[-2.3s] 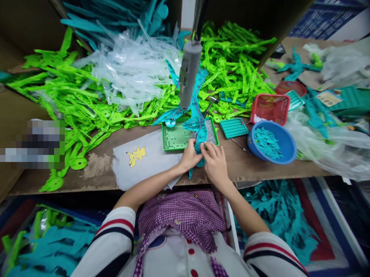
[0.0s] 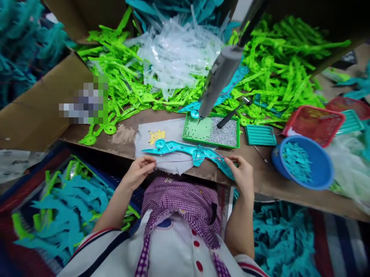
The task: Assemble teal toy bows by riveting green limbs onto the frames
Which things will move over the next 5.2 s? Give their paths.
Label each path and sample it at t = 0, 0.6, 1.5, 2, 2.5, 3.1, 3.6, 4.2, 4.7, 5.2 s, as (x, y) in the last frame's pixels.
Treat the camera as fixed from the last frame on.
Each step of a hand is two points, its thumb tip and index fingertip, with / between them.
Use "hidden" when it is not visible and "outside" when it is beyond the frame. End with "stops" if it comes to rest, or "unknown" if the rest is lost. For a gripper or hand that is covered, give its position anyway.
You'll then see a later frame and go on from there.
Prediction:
teal toy bow frame: (199, 154) (196, 155) (211, 158) (209, 161) (208, 160) (207, 160) (205, 161) (204, 160) (204, 160) (201, 163)
left hand: (155, 165)/(154, 161) (149, 165)/(145, 150) (180, 161)/(179, 160) (175, 155)/(175, 156) (183, 164)/(181, 158) (205, 161)/(201, 149) (199, 153)/(198, 157) (198, 154)/(199, 153) (202, 163)/(202, 157) (185, 176)/(187, 166)
right hand: (225, 158)/(227, 159) (189, 149)/(185, 145) (210, 153)/(207, 154) (280, 126)/(267, 120) (270, 206)/(270, 188) (227, 165)/(226, 167) (217, 169)/(217, 173) (213, 169)/(216, 176) (211, 168)/(213, 175) (208, 167)/(209, 174)

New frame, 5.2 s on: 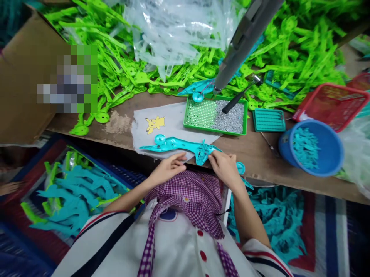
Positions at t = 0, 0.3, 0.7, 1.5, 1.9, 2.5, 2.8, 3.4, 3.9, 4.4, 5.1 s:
teal toy bow frame: (203, 152) (198, 149) (203, 147) (204, 147) (202, 147) (202, 147) (203, 148) (204, 146) (202, 144) (210, 150) (214, 150)
left hand: (187, 166)/(188, 155) (180, 146)/(183, 137) (196, 145)/(194, 143) (197, 142)/(197, 143) (186, 139)/(185, 140) (185, 138)/(183, 139) (169, 114)/(166, 118) (160, 126)/(156, 125) (141, 117)/(138, 120) (163, 128)/(165, 127) (145, 134)/(148, 133)
right hand: (210, 156)/(212, 162) (205, 153)/(206, 158) (210, 150)/(210, 155) (207, 154)/(209, 149) (211, 154)/(205, 150) (210, 155)/(206, 146) (223, 166)/(224, 164) (227, 154)/(226, 155) (210, 139)/(209, 141) (218, 145)/(220, 145) (223, 148)/(224, 150)

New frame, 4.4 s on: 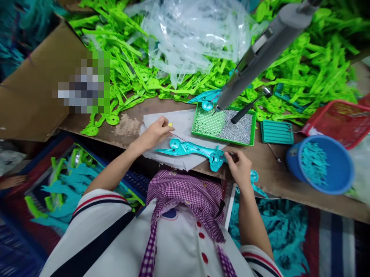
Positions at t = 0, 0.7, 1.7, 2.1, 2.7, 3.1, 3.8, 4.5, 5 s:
teal toy bow frame: (216, 158) (220, 158) (225, 157) (221, 157) (220, 158) (220, 158) (221, 158) (222, 159) (226, 157)
green plastic bow limb: hidden hidden hidden hidden hidden (141, 92) (177, 127) (176, 126) (173, 128)
green plastic bow limb: hidden hidden hidden hidden hidden (123, 64) (150, 99) stops
left hand: (171, 134)/(173, 132) (154, 138)/(157, 138) (148, 109)/(150, 105) (147, 90)/(140, 83) (124, 64)/(117, 55) (152, 105)/(145, 92) (186, 151)/(189, 137) (185, 150)/(188, 141) (182, 148)/(184, 145)
right hand: (225, 153)/(227, 153) (229, 156)/(230, 158) (228, 158)/(233, 155) (226, 155)/(233, 147) (162, 135)/(164, 137) (172, 137)/(173, 139) (196, 149)/(196, 149) (192, 151)/(193, 152) (193, 146)/(193, 146)

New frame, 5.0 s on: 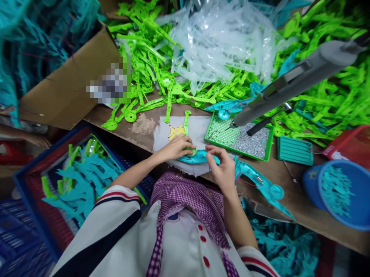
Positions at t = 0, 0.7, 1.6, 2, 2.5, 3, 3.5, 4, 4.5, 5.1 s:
teal toy bow frame: (238, 168) (223, 167) stops
left hand: (193, 154)/(195, 151) (196, 148)/(194, 146) (187, 147)/(192, 141) (187, 147)/(192, 141) (188, 147)/(192, 141) (187, 147)/(192, 141) (187, 147)/(192, 142) (187, 125)/(191, 124) (186, 127)/(189, 125) (187, 129)/(189, 124)
right hand: (206, 153)/(206, 153) (199, 150)/(197, 134) (189, 125)/(190, 129) (188, 126)/(191, 129) (187, 124)/(189, 127) (188, 126)/(189, 129) (188, 126)/(190, 129) (186, 125)/(191, 125) (193, 125)/(194, 127) (183, 136)/(182, 135)

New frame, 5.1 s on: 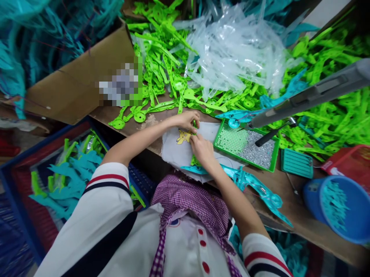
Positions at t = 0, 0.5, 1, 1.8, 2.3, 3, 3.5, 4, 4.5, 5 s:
left hand: (196, 133)/(198, 129) (194, 133)/(199, 129) (194, 132)/(199, 129) (194, 132)/(199, 130) (195, 132)/(199, 129) (198, 148)/(199, 144) stops
right hand: (193, 141)/(191, 139) (200, 145)/(195, 140) (203, 138)/(200, 138) (197, 148)/(198, 150) (197, 147)/(198, 148) (199, 147)/(199, 149) (197, 159)/(197, 159) (201, 159)/(201, 159) (206, 165)/(203, 163) (211, 168)/(205, 162)

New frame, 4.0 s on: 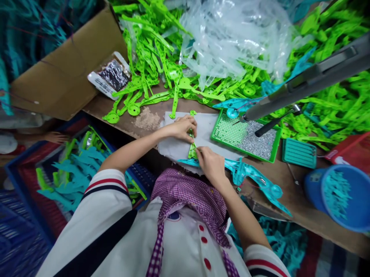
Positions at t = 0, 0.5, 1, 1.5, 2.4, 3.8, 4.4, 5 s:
teal toy bow frame: (239, 172) (241, 168) (241, 171) (241, 171) (244, 169) (248, 171) stops
left hand: (194, 142)/(194, 137) (193, 142)/(193, 137) (193, 141)/(194, 137) (184, 143)/(196, 152) (192, 147)/(195, 151) (203, 159)/(205, 158) stops
right hand: (198, 151)/(198, 151) (203, 157)/(200, 154) (208, 159)/(202, 154) (209, 162)/(204, 155) (213, 160)/(211, 159) (225, 159)/(223, 161) (225, 157)/(227, 166) (214, 157)/(211, 157)

